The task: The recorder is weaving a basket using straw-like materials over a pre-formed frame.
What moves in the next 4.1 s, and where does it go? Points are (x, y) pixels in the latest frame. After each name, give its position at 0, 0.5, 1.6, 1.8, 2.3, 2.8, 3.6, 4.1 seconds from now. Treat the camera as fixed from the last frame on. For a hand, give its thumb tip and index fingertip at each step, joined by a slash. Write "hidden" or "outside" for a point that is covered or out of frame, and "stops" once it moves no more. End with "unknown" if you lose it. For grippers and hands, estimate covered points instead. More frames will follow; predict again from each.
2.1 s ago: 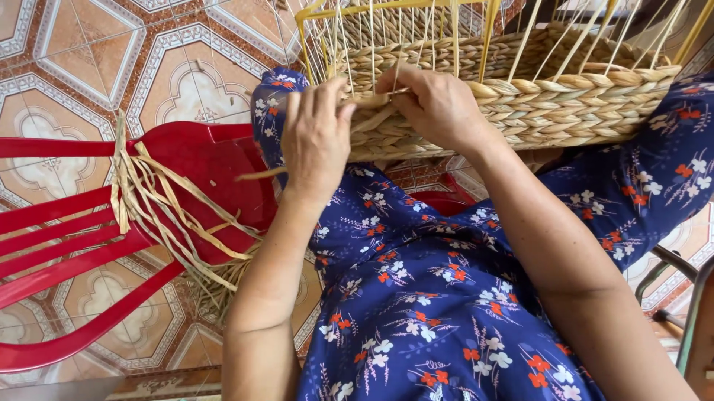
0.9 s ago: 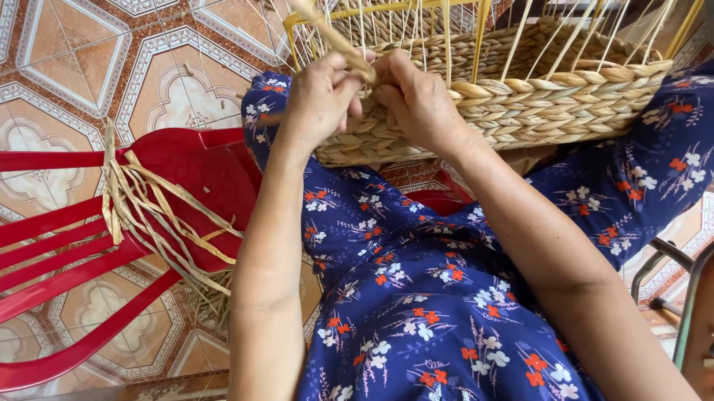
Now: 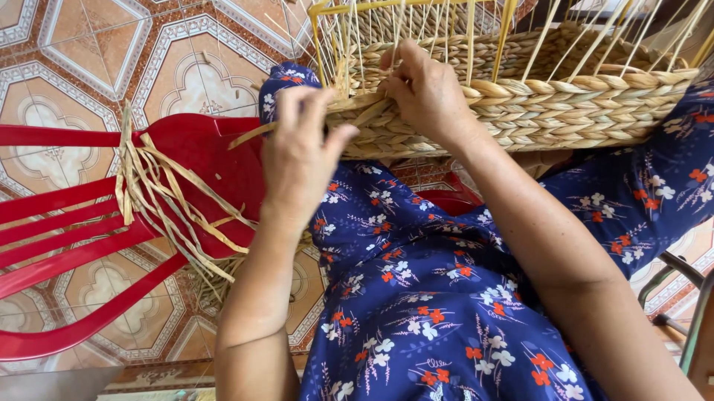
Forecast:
woven basket with yellow frame: (502, 84) (510, 81) (508, 83) (508, 80) (505, 80) (515, 78) (519, 70) (519, 70)
left hand: (346, 125)/(330, 96) (352, 112)/(331, 102) (340, 121)/(322, 101) (336, 129)/(334, 102) (340, 78)/(337, 74) (354, 95)/(350, 89) (322, 102)/(324, 87) (328, 75)/(341, 59)
right hand: (387, 80)/(389, 65) (374, 92)/(376, 87) (370, 85)/(376, 72) (380, 72)/(383, 67) (359, 84)/(362, 73) (361, 78)/(363, 77) (347, 94)/(347, 75) (358, 69)/(360, 57)

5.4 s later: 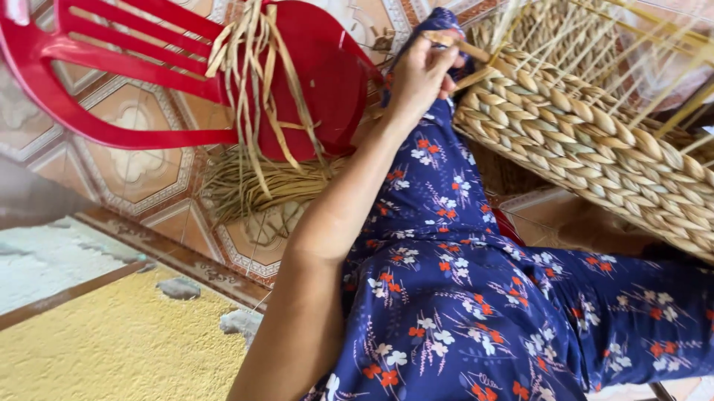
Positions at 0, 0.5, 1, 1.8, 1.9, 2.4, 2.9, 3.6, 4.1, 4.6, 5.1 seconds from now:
woven basket with yellow frame: hidden hidden (620, 128) (657, 127) (657, 127) (657, 127) (683, 140) (671, 143) (677, 148) (680, 152) outside
long wide straw strand: hidden hidden (290, 92) (356, 107) (354, 115) (362, 95) (425, 20) (396, 90) (404, 54) (401, 53) (488, 55)
left hand: (451, 48)/(456, 39) (305, 59)/(283, 52) (296, 70)/(301, 62) (341, 38)/(359, 31) outside outside (519, 14)/(531, 11) (508, 63)/(508, 54) (513, 71)/(511, 63) (507, 69)/(508, 63) outside

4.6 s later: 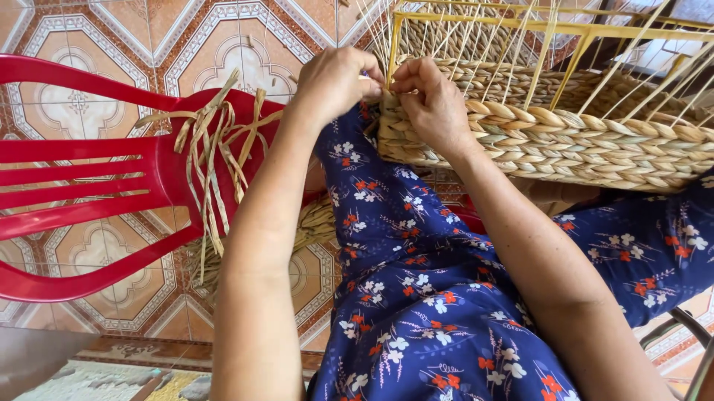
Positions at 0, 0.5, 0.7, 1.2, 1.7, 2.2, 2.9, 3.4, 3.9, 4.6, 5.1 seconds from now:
woven basket with yellow frame: (547, 106) (564, 101) (568, 105) (517, 98) (526, 103) (540, 109) (511, 107) (518, 110) (508, 111) (514, 109) (515, 109)
long wide straw strand: (273, 117) (331, 99) (373, 86) (608, 242) (608, 242) (608, 242) (590, 260) (543, 238) (432, 186) (535, 110) (568, 111)
left hand: (381, 88)/(380, 83) (291, 45)/(295, 35) (263, 39)/(266, 30) (385, 93)/(374, 52) (416, 118)/(403, 76) (510, 150)/(523, 140) (662, 195)/(661, 181) (570, 168)/(585, 165) (568, 181)/(600, 157) (602, 139)/(622, 117) (629, 168)/(668, 105)
right hand: (405, 93)/(403, 74) (381, 83)/(388, 74) (452, 73)/(457, 52) (671, 135)/(678, 108) (661, 144)/(700, 108) (664, 164)/(683, 146) (648, 157)/(657, 153) (641, 156)/(648, 158) (691, 165)/(692, 149) (632, 157)/(645, 143) (615, 150)/(614, 139)

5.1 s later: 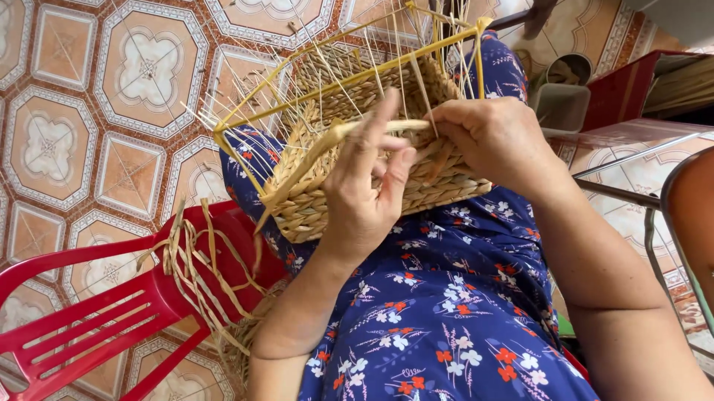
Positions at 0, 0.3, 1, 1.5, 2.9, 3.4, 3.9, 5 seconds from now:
long wide straw strand: (335, 135) (383, 186) (285, 246) stops
long tapered straw strand: hidden hidden hidden hidden (195, 263) (222, 246) (161, 235) (414, 130)
left hand: (409, 146)/(391, 96) (388, 166)/(371, 165) (398, 152)/(396, 136) (437, 157)/(433, 154) (168, 295)/(163, 289) (227, 251)/(221, 254) (161, 251)/(175, 244) (415, 145)/(413, 129)
right hand: (441, 123)/(436, 116) (438, 124)/(442, 116) (425, 152)/(421, 135) (438, 136)/(437, 128) unknown

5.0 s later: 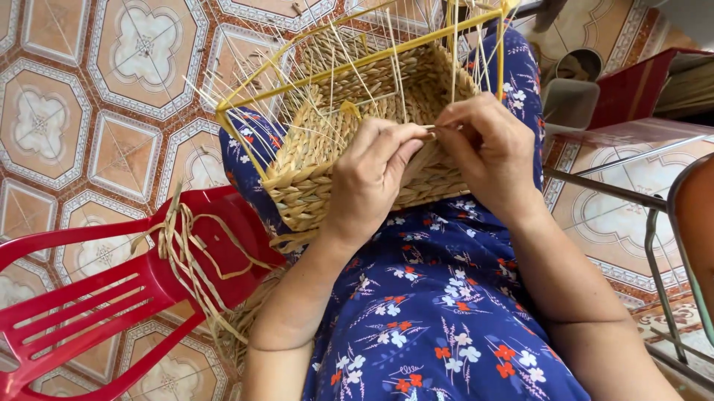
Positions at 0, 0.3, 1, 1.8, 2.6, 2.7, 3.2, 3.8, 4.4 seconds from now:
long wide straw strand: (292, 239) (292, 239) (292, 239) (331, 122) (261, 216) (270, 222) (380, 162) (276, 231) (361, 179)
long tapered straw strand: (426, 131) (428, 152) (396, 132) hidden (387, 191) (387, 189) (391, 178) (396, 162) (243, 295)
left hand: (426, 148)/(426, 131) (424, 145)/(423, 128) (395, 171)/(417, 128) (411, 127)/(415, 112) (367, 161)/(358, 139) (395, 174)/(377, 132) (356, 155)/(367, 156) (400, 139)/(397, 136) (364, 172)/(344, 153)
right hand: (443, 132)/(446, 118) (449, 156)/(459, 149) (440, 113)/(448, 107) (431, 129)/(430, 116) (419, 128)/(420, 118) (418, 121)/(422, 115) (403, 155)/(397, 134) (415, 128)/(412, 115) (398, 137)/(394, 131)

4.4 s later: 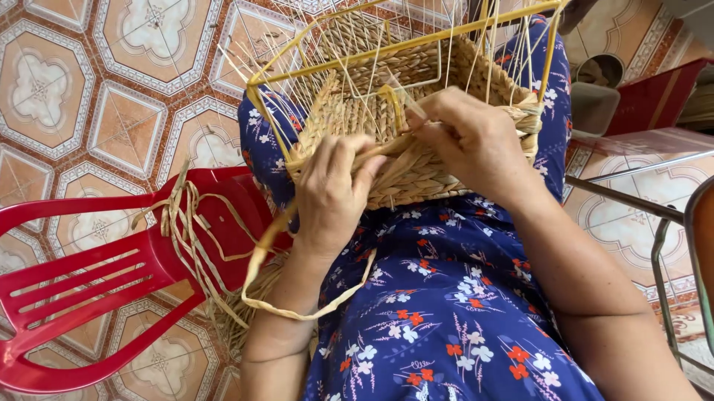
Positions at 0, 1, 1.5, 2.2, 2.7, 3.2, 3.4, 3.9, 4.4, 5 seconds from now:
long wide straw strand: (379, 167) (363, 168) (335, 39) (419, 72) (513, 67) (433, 92) (367, 130) (321, 188) (320, 179) (371, 164)
long tapered straw strand: (254, 278) (216, 284) (262, 310) (280, 306) (267, 320) (267, 320) (267, 320) (267, 320) (331, 232) (327, 187)
left hand: (382, 161)/(364, 139) (324, 217)/(344, 207) (404, 151)/(399, 144) (387, 121)/(385, 113) (373, 133)/(372, 125) (342, 134)/(350, 130) (335, 174)/(337, 168) (321, 184)/(313, 177) (297, 228)/(301, 230) (341, 192)/(344, 179)
right hand: (421, 126)/(417, 119) (411, 144)/(408, 127) (425, 129)/(415, 109) (419, 145)/(410, 129) (436, 127)/(432, 83) (455, 124)/(446, 107) (476, 122)/(467, 108) (576, 109)/(572, 105) (556, 105)/(548, 103) (410, 168)/(397, 133)

